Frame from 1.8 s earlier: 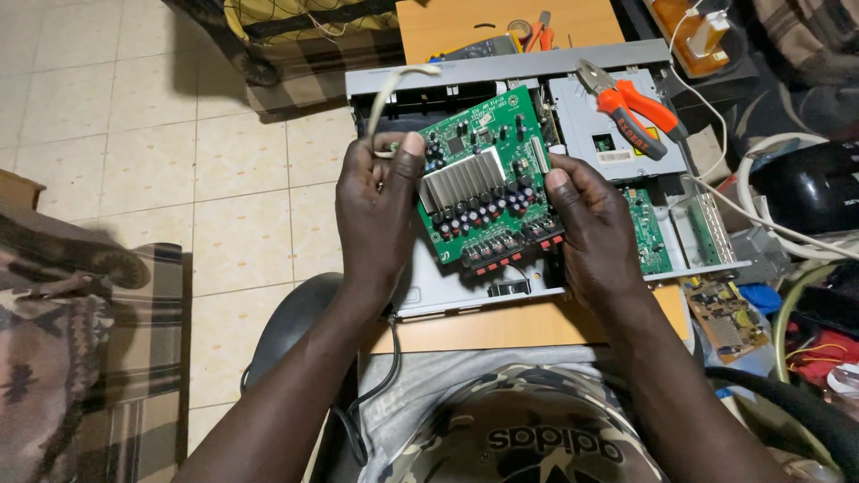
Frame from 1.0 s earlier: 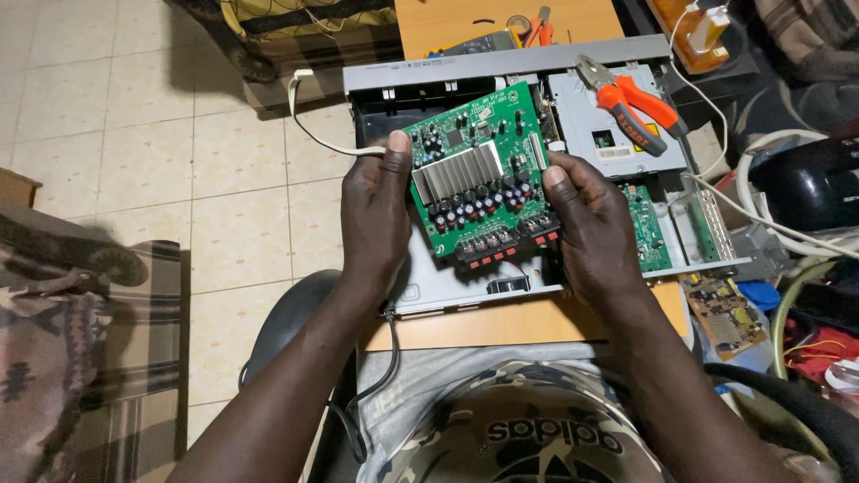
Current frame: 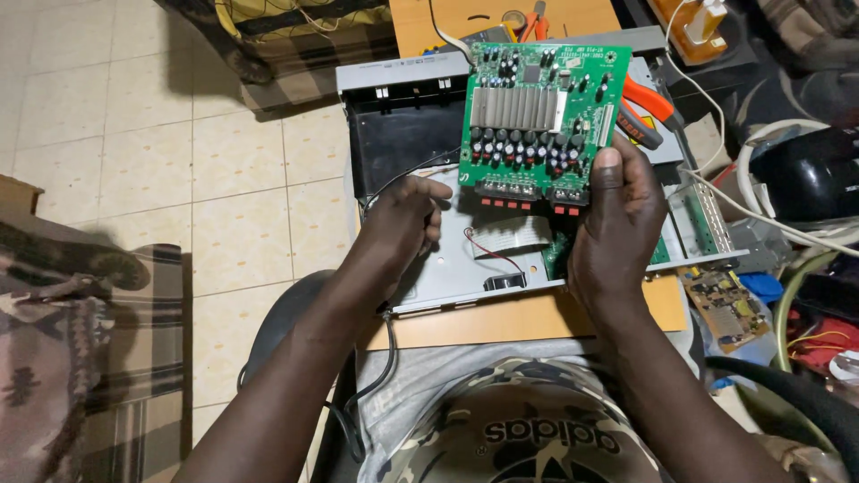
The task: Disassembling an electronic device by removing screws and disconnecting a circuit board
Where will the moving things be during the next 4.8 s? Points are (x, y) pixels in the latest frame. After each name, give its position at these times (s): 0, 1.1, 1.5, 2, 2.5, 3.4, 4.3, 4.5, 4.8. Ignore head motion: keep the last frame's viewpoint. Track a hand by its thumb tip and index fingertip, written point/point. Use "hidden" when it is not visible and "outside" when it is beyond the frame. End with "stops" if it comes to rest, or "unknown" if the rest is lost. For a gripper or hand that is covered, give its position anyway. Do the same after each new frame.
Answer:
green circuit board with silver heatsink: (540, 125) (514, 135) (491, 152) (472, 125) (511, 110) (498, 110) (478, 117) (475, 117) (470, 119)
left hand: (424, 201)/(447, 193) (423, 148)/(454, 178) (481, 163)/(487, 154) (451, 123)/(465, 126) (489, 114)/(492, 105) (476, 124)/(479, 108) (445, 127)/(446, 121) (448, 121)/(448, 115) (449, 127)/(451, 116)
right hand: (613, 153)/(602, 127) (597, 156)/(591, 138) (567, 153)/(555, 137) (555, 156)/(542, 151) (504, 147)/(487, 139) (533, 156)/(533, 141) (518, 215)/(502, 240) (527, 214)/(520, 229) (542, 193)/(541, 199)

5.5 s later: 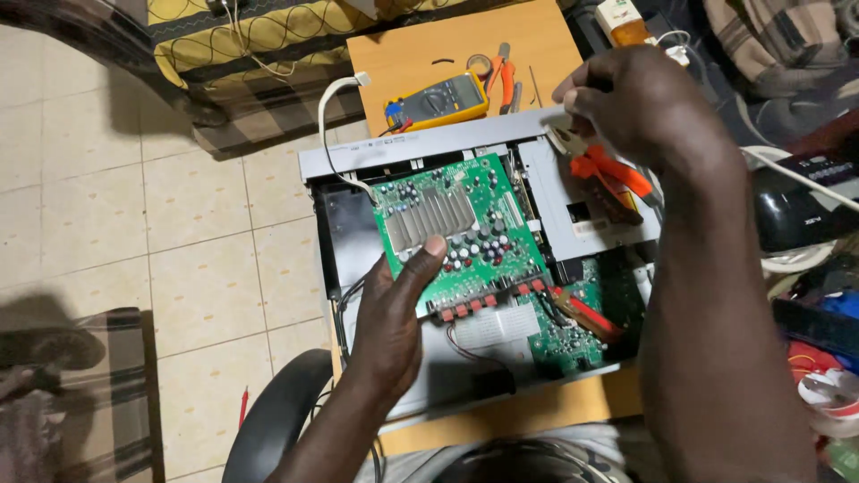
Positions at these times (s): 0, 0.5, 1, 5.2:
green circuit board with silver heatsink: (459, 236) (457, 258) (456, 275) hidden
small red tape roll: (479, 66) (479, 66) hidden (481, 11)
left hand: (439, 248)/(412, 232) (438, 260)/(443, 254) (438, 280)/(435, 270) unknown
right hand: (566, 96)/(561, 106) (494, 48)/(486, 57) (475, 70)/(470, 74) (494, 40)/(489, 30)

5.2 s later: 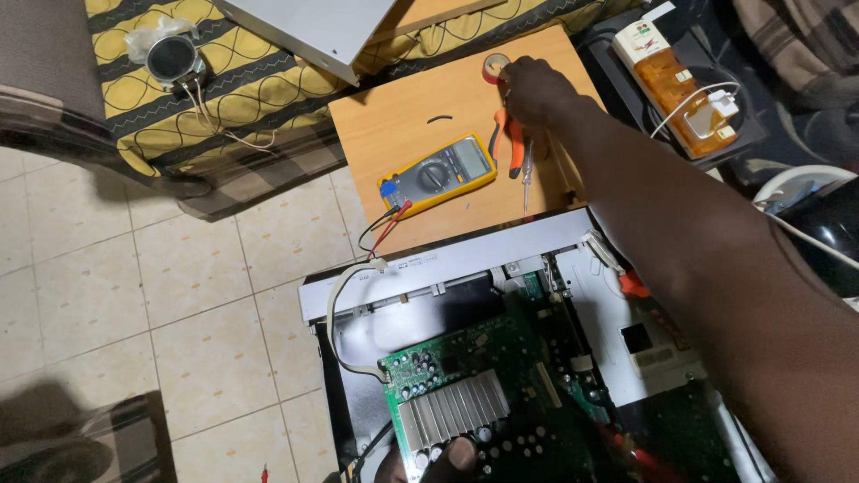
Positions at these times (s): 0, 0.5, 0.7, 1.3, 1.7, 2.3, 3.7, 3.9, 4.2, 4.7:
green circuit board with silver heatsink: hidden hidden hidden (460, 390) (446, 407) outside (482, 469) (477, 455) (473, 445) (458, 465)
right hand: (512, 100)/(505, 87) (493, 97)/(496, 90) (502, 111)/(486, 75) (490, 48)/(473, 37) (459, 237)/(449, 184) outside/(553, 416) unknown

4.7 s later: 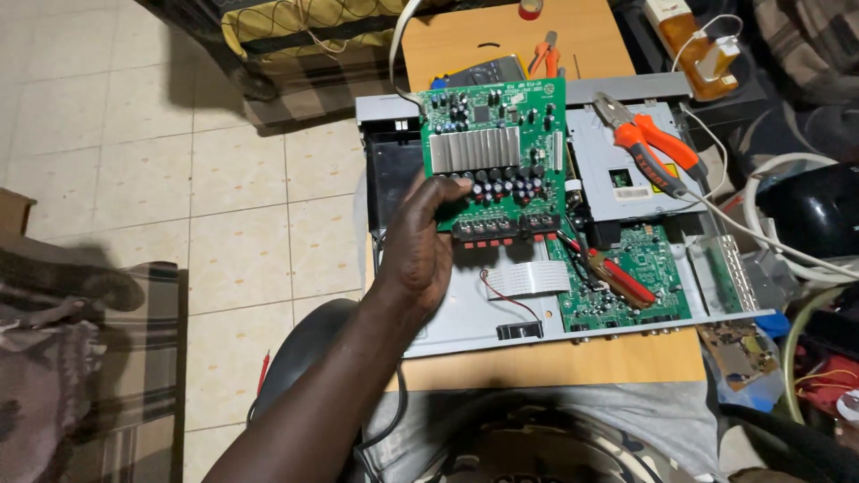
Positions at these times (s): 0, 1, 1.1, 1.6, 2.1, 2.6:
green circuit board with silver heatsink: (494, 161) (512, 167) (512, 170) stops
left hand: (464, 192)/(459, 170) (467, 194)/(478, 173) (470, 201)/(475, 183) (464, 194)/(463, 178) (492, 193)/(482, 154) (481, 189)/(476, 149)
right hand: (801, 447)/(765, 402) (553, 229)/(588, 171) (553, 232)/(588, 171) (563, 241)/(578, 177) (560, 236)/(577, 176) (553, 236)/(578, 170)

